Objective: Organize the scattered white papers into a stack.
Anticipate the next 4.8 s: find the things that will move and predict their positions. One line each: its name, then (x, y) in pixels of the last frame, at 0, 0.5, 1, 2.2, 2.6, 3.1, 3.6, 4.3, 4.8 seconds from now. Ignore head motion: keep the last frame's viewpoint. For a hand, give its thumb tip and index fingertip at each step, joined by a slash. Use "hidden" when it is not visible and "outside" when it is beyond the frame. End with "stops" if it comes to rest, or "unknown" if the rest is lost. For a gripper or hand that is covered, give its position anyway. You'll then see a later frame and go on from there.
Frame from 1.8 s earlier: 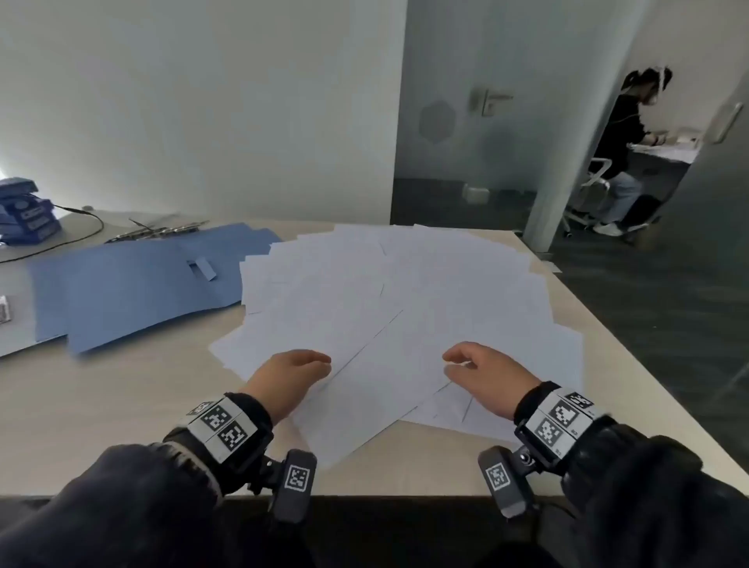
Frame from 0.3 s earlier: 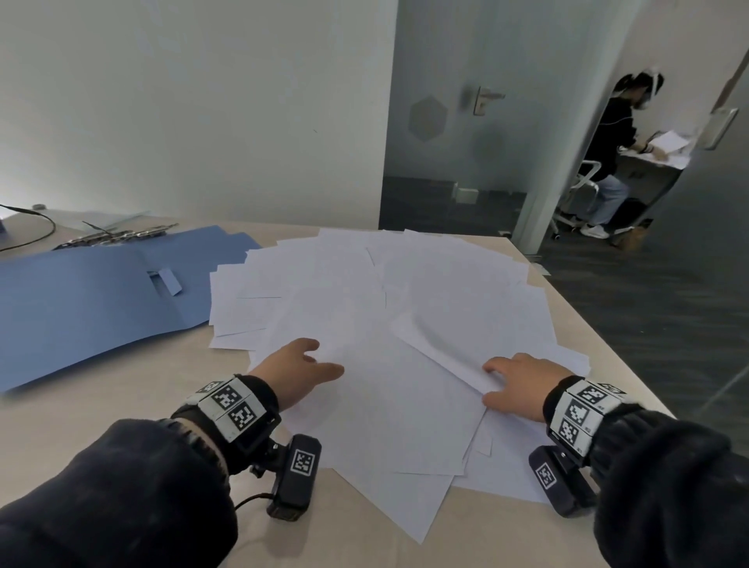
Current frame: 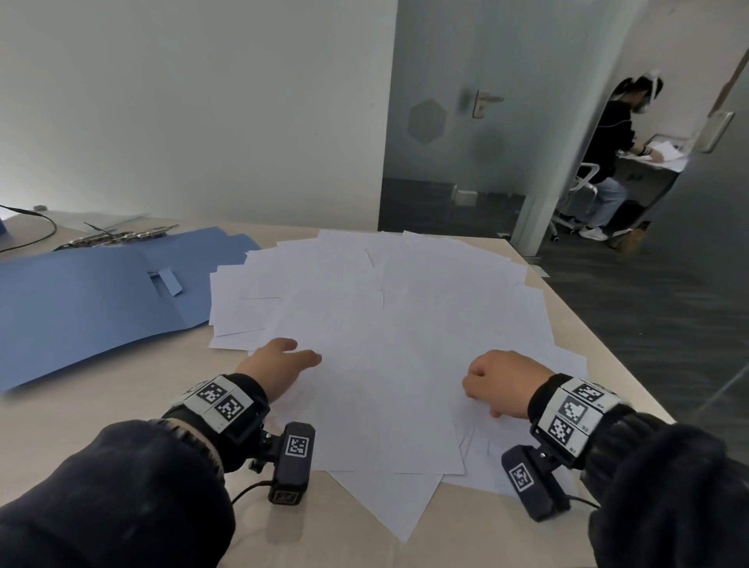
first bunch of white paper sheets: (369, 384) (373, 384) (376, 384) (356, 359) (363, 379) (367, 392) (303, 352) (313, 366) (312, 368)
left hand: (323, 357)/(297, 346) (301, 353)/(271, 338) (326, 386)/(317, 374) (312, 375)/(304, 371) (307, 370)/(306, 368) (300, 381)/(309, 391) (269, 374)/(267, 371) stops
right hand: (471, 380)/(484, 395) (468, 401)/(458, 363) (454, 402)/(454, 370) (424, 345)/(449, 360) (414, 375)/(424, 361) (409, 381)/(420, 347) (435, 366)/(452, 339) (395, 357)/(453, 330) (423, 324)/(434, 339)

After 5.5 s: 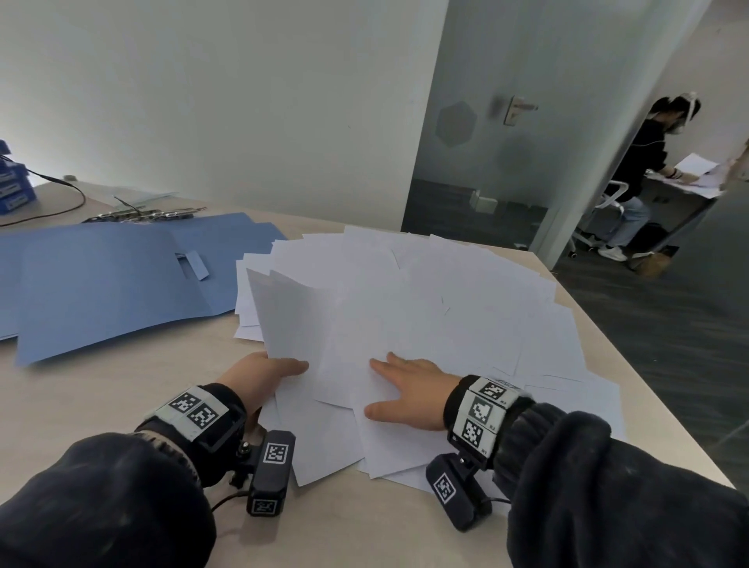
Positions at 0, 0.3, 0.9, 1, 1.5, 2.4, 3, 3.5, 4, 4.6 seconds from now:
first bunch of white paper sheets: (334, 369) (336, 371) (360, 393) (359, 388) (354, 356) (380, 283) (375, 293) (363, 308) (125, 473) (314, 410)
left hand: (304, 372)/(303, 371) (293, 389)/(299, 373) (299, 387)/(305, 375) (296, 386)/(304, 372) (316, 346)/(310, 348) (306, 276)/(299, 271) (322, 283)/(293, 236) (301, 325)/(307, 308) (105, 422)/(134, 390) (172, 399)/(188, 360)
right hand: (368, 407)/(375, 358) (428, 369)/(450, 342) (404, 360)/(421, 329) (428, 362)/(447, 335) (401, 350)/(400, 339) (437, 286)/(443, 277) (425, 276)/(440, 245) (399, 324)/(399, 314) (292, 394)/(294, 400) (310, 383)/(317, 404)

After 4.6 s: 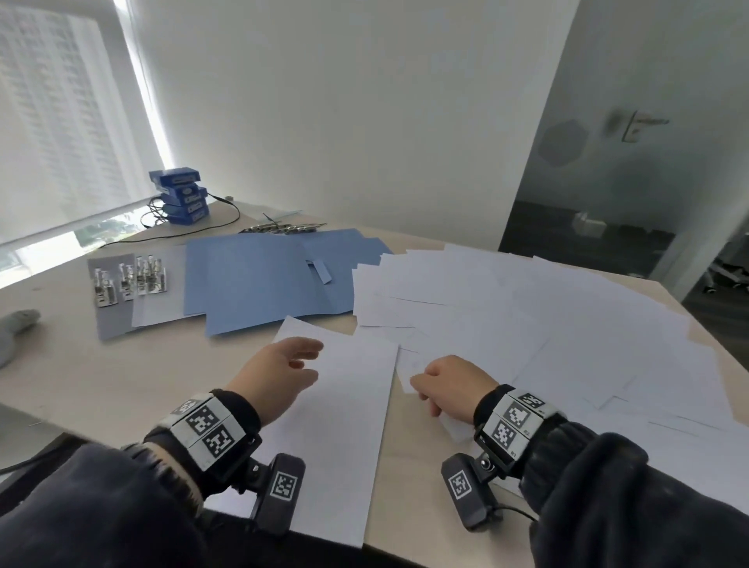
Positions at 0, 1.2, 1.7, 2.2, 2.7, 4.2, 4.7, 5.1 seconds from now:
second bunch of white paper sheets: hidden (610, 432) (613, 421) (584, 393) (580, 372) (568, 307) (540, 279) (592, 244)
left hand: (312, 374)/(324, 345) (596, 510)/(572, 414) (604, 517)/(581, 413) (516, 424)/(525, 401) (537, 432)/(539, 402) (510, 277)/(519, 290) (484, 244)/(491, 242) (504, 276)/(506, 285)
right hand: (420, 380)/(425, 400) (746, 442)/outside (712, 417)/(682, 436) (615, 423)/(593, 449) (616, 414)/(596, 411) (675, 387)/(640, 408) (608, 383)/(603, 370) (655, 341)/(651, 328)

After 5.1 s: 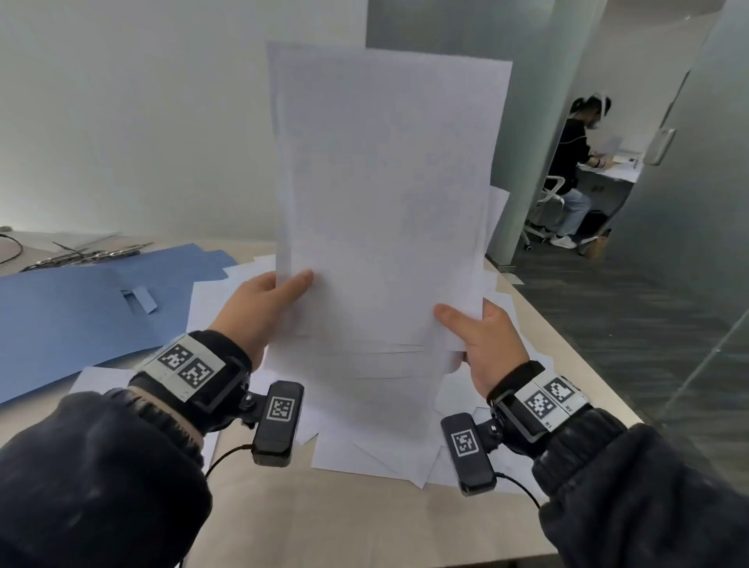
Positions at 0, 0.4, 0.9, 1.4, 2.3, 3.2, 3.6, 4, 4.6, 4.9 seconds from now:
second bunch of white paper sheets: (384, 228) (380, 250) (388, 313) (394, 313) (161, 444) (132, 410) stops
left hand: (310, 271)/(317, 279) (320, 303)/(323, 286) (336, 334)/(337, 308) (336, 339)/(345, 320) outside/(45, 407) (263, 376)/(278, 364) (373, 391)/(357, 353) (402, 422)/(393, 378) (399, 428)/(402, 394) (396, 425)/(399, 400)
right hand: (438, 304)/(436, 293) (439, 322)/(434, 307) (434, 329)/(433, 315) (429, 334)/(427, 321) (224, 406)/(222, 397) (359, 378)/(358, 389) (492, 369)/(490, 371) (499, 366)/(498, 367) (486, 348)/(490, 353) (478, 348)/(482, 367)

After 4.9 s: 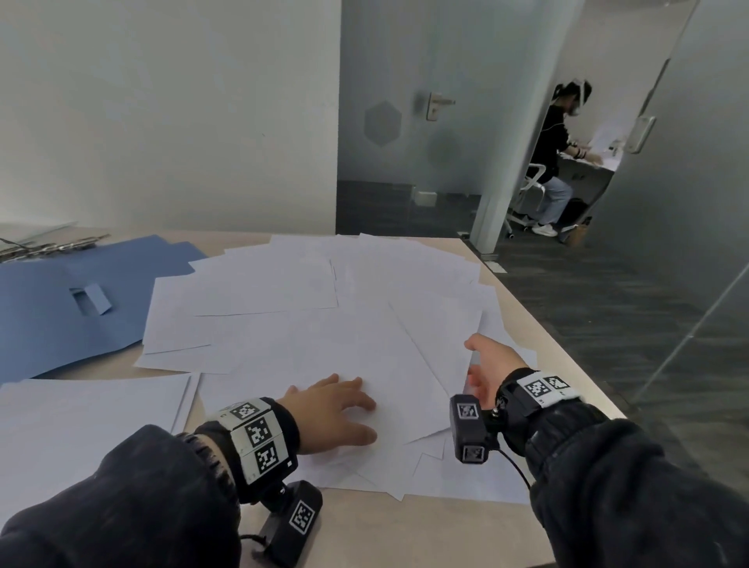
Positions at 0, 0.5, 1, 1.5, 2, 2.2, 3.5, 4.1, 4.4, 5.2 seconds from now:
third bunch of white paper sheets: (386, 375) (386, 380) (387, 379) (389, 376) (402, 398) (404, 418) (381, 402) (380, 409) stops
left hand: (373, 433)/(378, 404) (375, 430)/(377, 407) (375, 430)/(377, 407) (373, 428)/(376, 408) (368, 412)/(360, 372) (374, 409)/(362, 364) (338, 370)/(337, 367) (333, 363)/(332, 369) stops
right hand: (461, 346)/(465, 366) (463, 339)/(470, 346) (464, 343)/(471, 349) (461, 346)/(463, 358) (477, 392)/(466, 386) (456, 381)/(453, 384) (470, 349)/(474, 356) (484, 341)/(499, 332) (471, 352)/(497, 331) (460, 337)/(484, 339)

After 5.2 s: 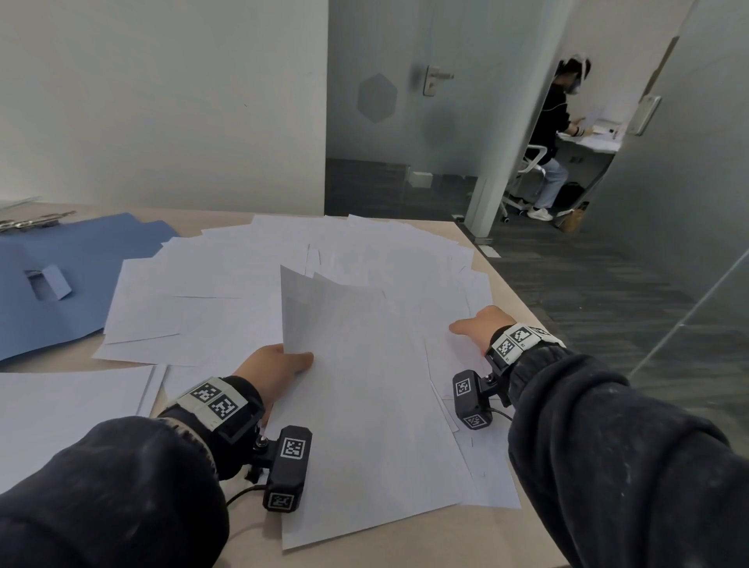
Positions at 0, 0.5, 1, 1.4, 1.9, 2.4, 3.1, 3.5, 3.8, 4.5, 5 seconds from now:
third bunch of white paper sheets: (363, 406) (372, 400) (375, 393) (374, 387) (366, 383) (343, 391) (337, 231) (334, 296) (341, 293) (289, 298) (33, 478)
left hand: (312, 358)/(310, 364) (307, 359)/(309, 365) (313, 358)/(311, 364) (295, 354)/(301, 359) (270, 365)/(275, 368) (296, 379)/(293, 361) (265, 258)/(255, 227) (289, 274)/(255, 235) (294, 288)/(270, 247) (201, 322)/(219, 289) outside
right hand: (448, 327)/(473, 329) (438, 320)/(454, 329) (426, 326)/(433, 338) (488, 350)/(495, 347) (514, 343)/(522, 339) (395, 381)/(393, 375) (401, 291)/(403, 269) (392, 282)/(406, 248) (382, 290)/(401, 260) (343, 307)/(337, 313) (143, 410)/(146, 399)

